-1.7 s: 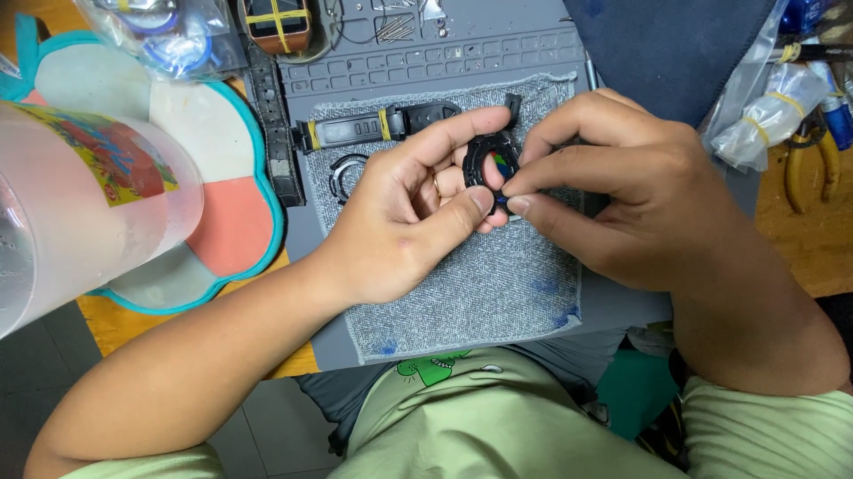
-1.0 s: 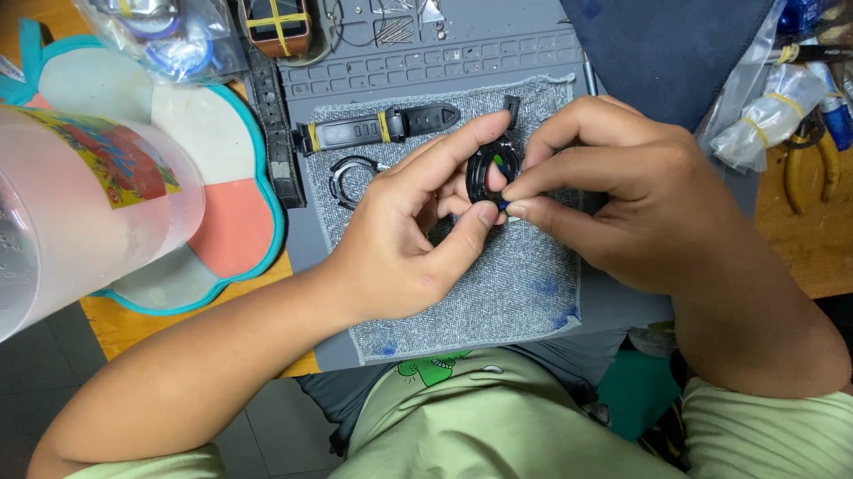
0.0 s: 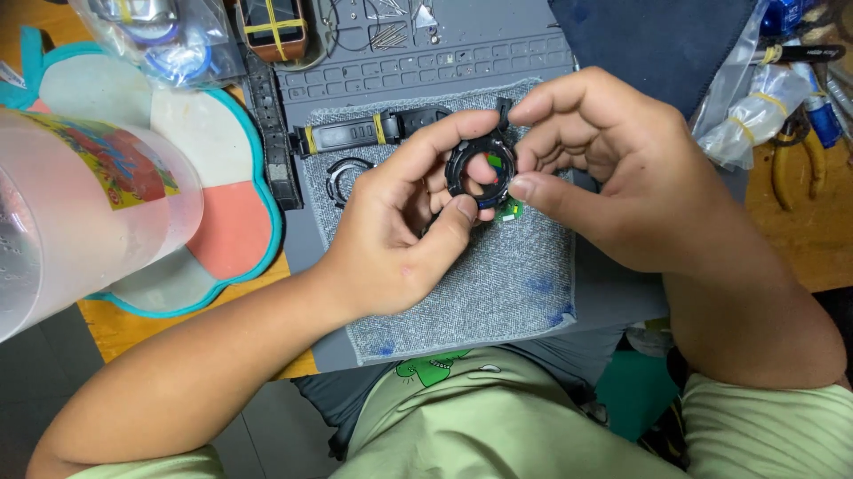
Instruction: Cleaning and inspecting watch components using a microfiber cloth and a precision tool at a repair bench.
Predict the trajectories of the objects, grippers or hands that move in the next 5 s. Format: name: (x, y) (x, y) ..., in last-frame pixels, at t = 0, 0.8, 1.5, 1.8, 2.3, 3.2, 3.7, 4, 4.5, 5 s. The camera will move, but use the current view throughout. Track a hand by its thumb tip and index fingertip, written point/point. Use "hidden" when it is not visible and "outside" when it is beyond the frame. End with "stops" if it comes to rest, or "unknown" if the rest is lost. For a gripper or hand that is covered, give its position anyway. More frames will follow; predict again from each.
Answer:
black watch case: (480, 170) (498, 176) (486, 251) stops
dark navy microfiber cloth: (650, 43) (650, 43) (650, 43) (650, 43) outside (484, 83) (504, 88) (513, 85) (500, 91) (498, 91)
left hand: (474, 200)/(487, 116) (496, 228)/(499, 129) (419, 129)/(436, 113) (403, 198)/(407, 204) (400, 195)/(401, 203) (467, 154)/(463, 150) (468, 157)/(475, 69) (435, 133)/(448, 75) (502, 177)/(488, 95) (476, 157)/(489, 131)
right hand: (516, 190)/(520, 119) (521, 194)/(508, 127) (509, 264)/(477, 224) (556, 143)/(558, 135) (591, 39)/(586, 16) (498, 149)/(487, 126) (529, 120)/(518, 109) (525, 113)/(536, 104) (518, 121)/(515, 113) (506, 147)/(517, 137)

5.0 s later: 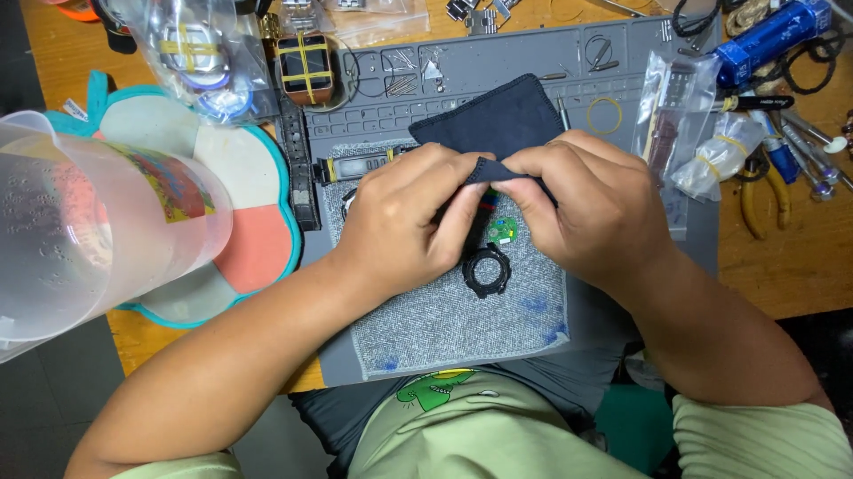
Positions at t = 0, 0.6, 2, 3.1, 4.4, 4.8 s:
dark navy microfiber cloth: (496, 130) (501, 136) (512, 143) (500, 150) (657, 63) (657, 63)
clear watch crystal: hidden hidden (467, 183) (480, 166) (491, 187) (499, 178)
left hand: (478, 183)/(489, 162) (482, 188)/(494, 175) (484, 186)/(483, 186) (477, 201)/(470, 148) (467, 182)/(480, 181) (461, 182)/(477, 169)
right hand: (503, 176)/(512, 168) (513, 182)/(512, 175) (503, 192)/(506, 189) (534, 179)/(526, 172) (532, 181)/(542, 118) (531, 181)/(527, 175)

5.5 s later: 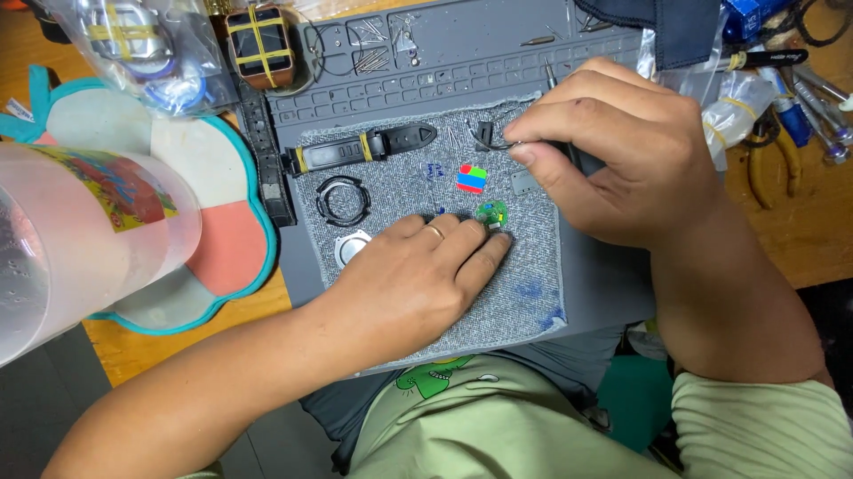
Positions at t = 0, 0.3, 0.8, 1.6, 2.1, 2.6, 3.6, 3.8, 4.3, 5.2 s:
black watch case: (480, 258) (484, 258) (448, 210) (443, 145) (449, 149) (459, 148) (463, 154) (464, 154) (467, 159) (467, 163)
clear watch crystal: (490, 138) (503, 125) (520, 173) (502, 105) (503, 133) (478, 152) (478, 155) (479, 155) stops
left hand: (472, 266)/(500, 236) (490, 291)/(498, 229) (481, 232)/(456, 186) (419, 153)/(442, 111) (431, 165)/(440, 140) (448, 177)/(440, 155) (457, 185)/(440, 183) (457, 187)/(440, 181) (464, 199)/(450, 186) (470, 205)/(445, 197)
right hand: (512, 138)/(515, 138) (529, 128)/(527, 124) (538, 185)/(561, 200) (527, 105)/(512, 113) (510, 122)/(504, 110) (504, 154)/(499, 135) (497, 148)/(509, 134) (498, 148)/(509, 134) (498, 151)/(512, 137) (491, 162)/(515, 146)

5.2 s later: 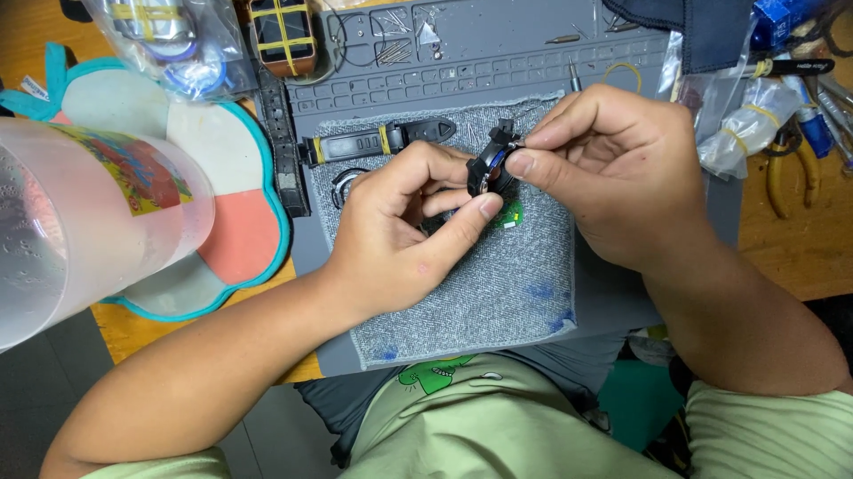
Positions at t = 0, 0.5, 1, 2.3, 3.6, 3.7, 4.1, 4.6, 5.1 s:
black watch case: (492, 161) (492, 157) (494, 157) (483, 155) (475, 282) stops
dark navy microfiber cloth: (686, 21) (686, 21) (686, 21) (686, 21) (686, 21) (686, 21) outside outside outside
clear watch crystal: (505, 160) (499, 156) (499, 159) (485, 155) hidden hidden hidden hidden hidden
black watch bezel ring: (350, 189) (350, 189) (350, 189) hidden hidden hidden (445, 177) (478, 113) (491, 101)
left hand: (492, 204)/(468, 195) (481, 187)/(453, 191) (487, 191)/(459, 191) (460, 167)/(467, 158) (390, 204)/(321, 191) (379, 203)/(328, 186) (457, 209)/(441, 135) (500, 150)/(490, 55) (503, 147)/(476, 44)
right hand: (514, 162)/(539, 146) (511, 157)/(529, 140) (509, 152)/(523, 143) (500, 188)/(501, 117) (492, 311)/(468, 264) (497, 314)/(471, 266) (670, 36)/outside outside (604, 62)/(567, 37)

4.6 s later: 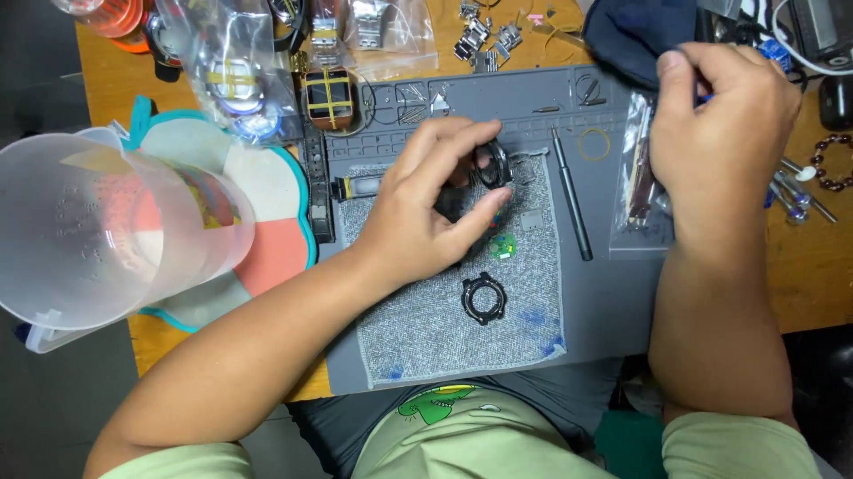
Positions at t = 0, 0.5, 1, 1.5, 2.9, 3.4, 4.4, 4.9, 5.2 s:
dark navy microfiber cloth: (640, 37) (526, 89) (519, 130) (532, 124) (531, 178) (543, 190) (542, 205) (540, 206) (529, 175)
black watch bezel ring: (490, 164) (498, 157) (524, 164) (534, 173) hidden hidden hidden hidden hidden
left hand: (504, 193)/(497, 125) (506, 192)/(486, 118) (508, 201)/(476, 102) (480, 165)/(442, 64) (511, 185)/(502, 186) (508, 194)/(507, 198) (518, 211)/(518, 204) (525, 209)/(503, 217) (506, 179)/(480, 200)
right hand: (672, 56)/(672, 61) (579, 133)/(553, 115) (545, 169)/(552, 140) (560, 193)/(585, 154) (542, 193)/(557, 165) (562, 185)/(542, 165) (567, 181)/(527, 148) (541, 195)/(525, 177) (566, 183)/(530, 161)

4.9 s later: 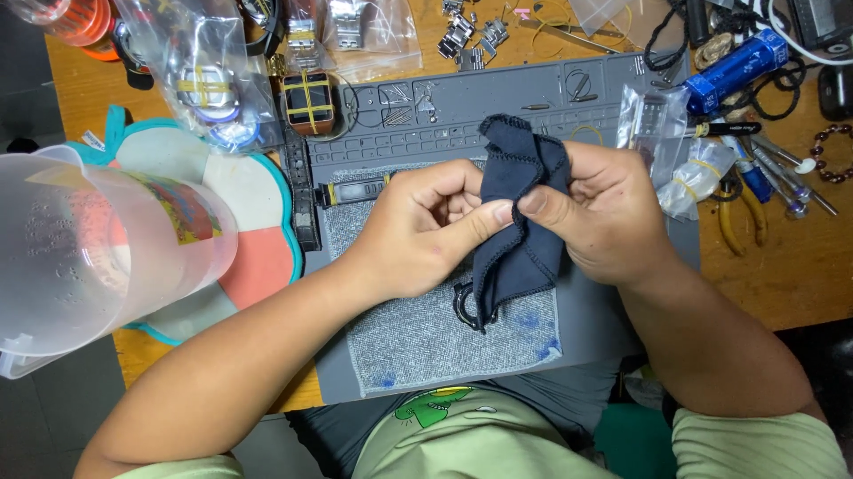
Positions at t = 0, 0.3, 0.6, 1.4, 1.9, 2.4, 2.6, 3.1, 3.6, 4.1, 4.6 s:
dark navy microfiber cloth: (520, 213) (507, 181) (510, 208) (521, 177) (513, 184) (511, 180) (511, 171) (499, 194) (500, 186) (512, 178) (515, 182)
left hand: (509, 213)/(486, 223) (487, 184)/(462, 206) (499, 203)/(502, 199) (491, 197)/(490, 194) (496, 196)/(476, 209) (494, 198)/(487, 192) (480, 177)/(458, 206) (487, 190)/(480, 202) (478, 177)/(496, 172) (486, 181)/(484, 185) (488, 188)/(493, 166)
right hand: (524, 199)/(509, 180) (549, 186)/(513, 163) (524, 188)/(516, 176) (545, 173)/(523, 141) (527, 178)/(527, 183) (535, 171)/(527, 181) (510, 196)/(517, 166) (506, 203)/(522, 201) (520, 190)/(542, 194) (527, 182)/(524, 150) (522, 185)/(545, 182)

